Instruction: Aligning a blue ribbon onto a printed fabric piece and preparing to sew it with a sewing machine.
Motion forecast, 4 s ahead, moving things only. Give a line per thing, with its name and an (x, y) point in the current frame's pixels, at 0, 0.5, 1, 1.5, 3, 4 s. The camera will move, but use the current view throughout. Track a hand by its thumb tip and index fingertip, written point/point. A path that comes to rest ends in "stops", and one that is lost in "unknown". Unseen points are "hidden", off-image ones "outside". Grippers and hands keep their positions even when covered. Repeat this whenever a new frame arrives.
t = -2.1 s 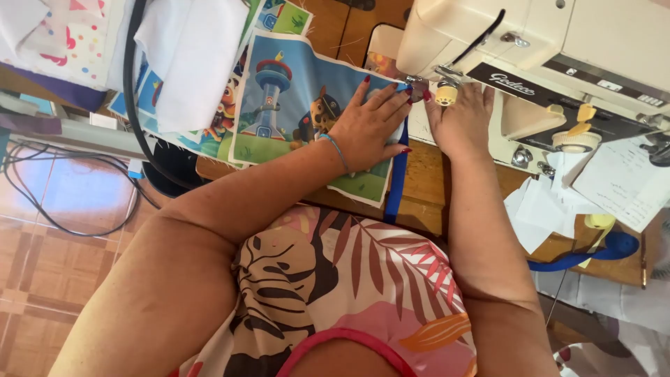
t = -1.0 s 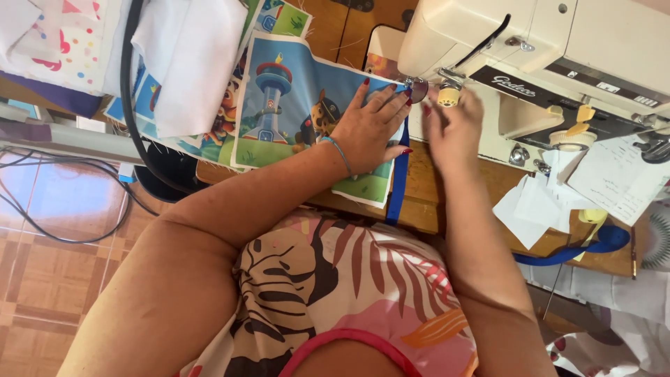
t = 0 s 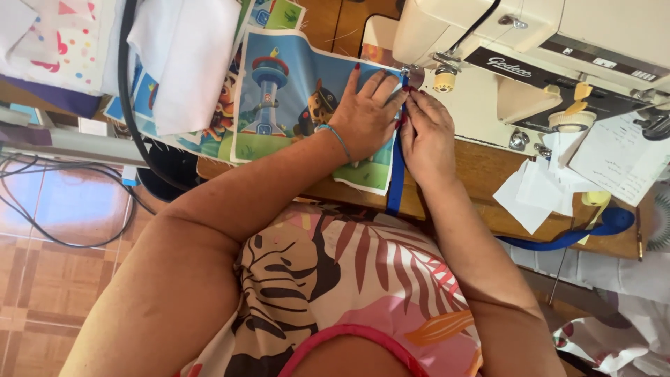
cartoon-printed fabric piece: (316, 110) (315, 111) (314, 111) (314, 110) (312, 97) (314, 93)
left hand: (398, 122)/(405, 91) (389, 134)/(398, 97) (388, 143)/(399, 108) (387, 146)/(401, 100) (387, 120)/(404, 92) (380, 139)/(396, 104)
right hand: (406, 114)/(405, 95) (407, 122)/(405, 105) (398, 126)/(403, 110) (401, 130)/(397, 118) (405, 122)/(401, 97) (412, 118)/(417, 103)

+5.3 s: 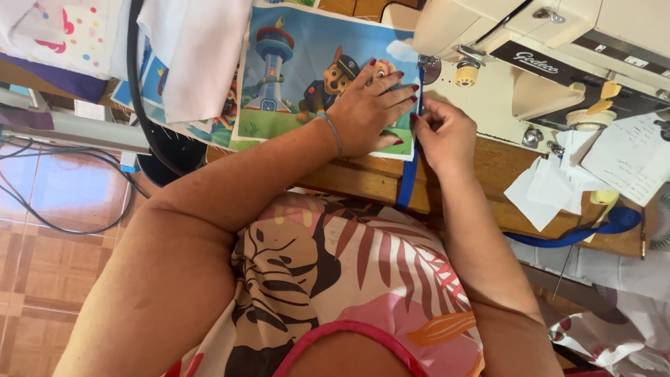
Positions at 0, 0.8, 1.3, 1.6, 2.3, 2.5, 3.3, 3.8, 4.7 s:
cartoon-printed fabric piece: (328, 84) (327, 83) (328, 83) (330, 79) (329, 68) (329, 63) (333, 44) stops
left hand: (399, 142)/(414, 100) (396, 130)/(416, 92) (403, 122)/(421, 96) (399, 118)/(422, 93) (397, 106)/(418, 82) (397, 101)/(417, 76) (402, 115)/(423, 85) (403, 126)/(417, 94) (399, 137)/(412, 112)
right hand: (418, 118)/(423, 101) (414, 126)/(412, 108) (413, 127)/(414, 107) (414, 125)/(415, 102) (415, 112)/(415, 88) (418, 107)/(416, 84) (422, 100)/(428, 90) (414, 118)/(423, 101) (416, 132)/(418, 113)

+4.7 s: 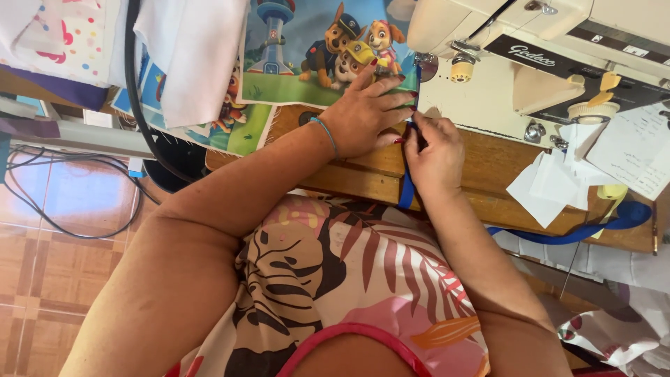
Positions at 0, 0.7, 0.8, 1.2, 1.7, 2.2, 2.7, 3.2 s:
left hand: (398, 137)/(410, 111) (394, 147)/(408, 119) (396, 148)/(408, 117) (396, 146)/(411, 113) (399, 134)/(419, 102) (399, 134)/(415, 99) (396, 125)/(415, 93) (397, 118)/(417, 83)
right hand: (414, 131)/(415, 112) (410, 137)/(415, 119) (409, 138)/(413, 120) (412, 138)/(407, 123) (411, 137)/(407, 124) (409, 137)/(407, 121) (412, 132)/(413, 106) (413, 124)/(415, 97)

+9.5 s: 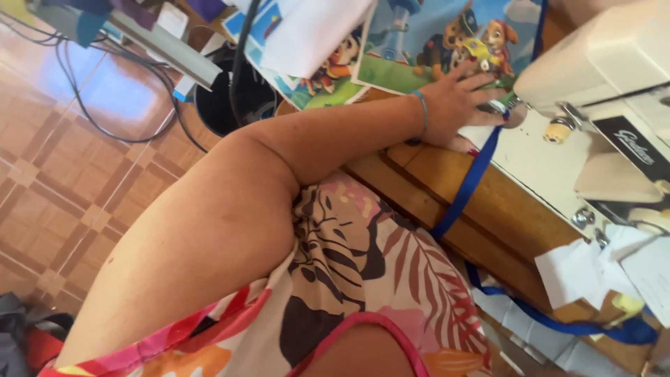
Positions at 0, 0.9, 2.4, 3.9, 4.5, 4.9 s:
cartoon-printed fabric piece: (452, 40) (472, 51) (430, 121) (424, 121) (429, 121) (430, 120)
blue ribbon: (471, 180) (471, 180) (474, 197) (457, 199) stops
left hand: (469, 153)/(506, 122) (443, 93)/(454, 99) (508, 108)/(479, 107) (496, 130)/(500, 129) (500, 132)/(505, 131) (504, 134)/(509, 127)

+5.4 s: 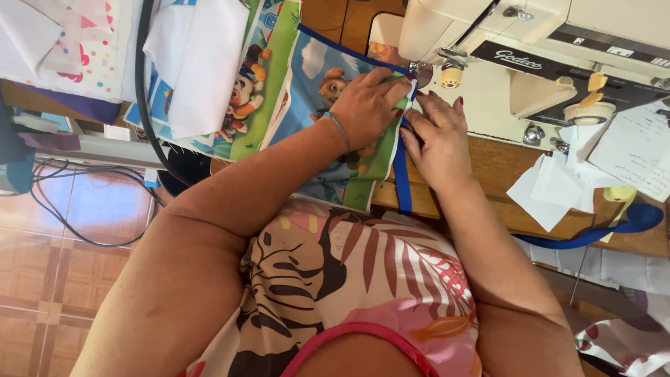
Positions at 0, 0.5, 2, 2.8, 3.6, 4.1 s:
blue ribbon: (401, 175) (390, 186) (390, 195) (393, 178) stops
left hand: (399, 109)/(404, 88) (398, 128)/(409, 90) (402, 126)/(411, 86) (399, 138)/(409, 89) stops
right hand: (402, 128)/(407, 115) (395, 161)/(397, 146) (390, 171)/(392, 168) (426, 111)/(412, 96) (419, 120)/(414, 101) (419, 123)/(413, 99)

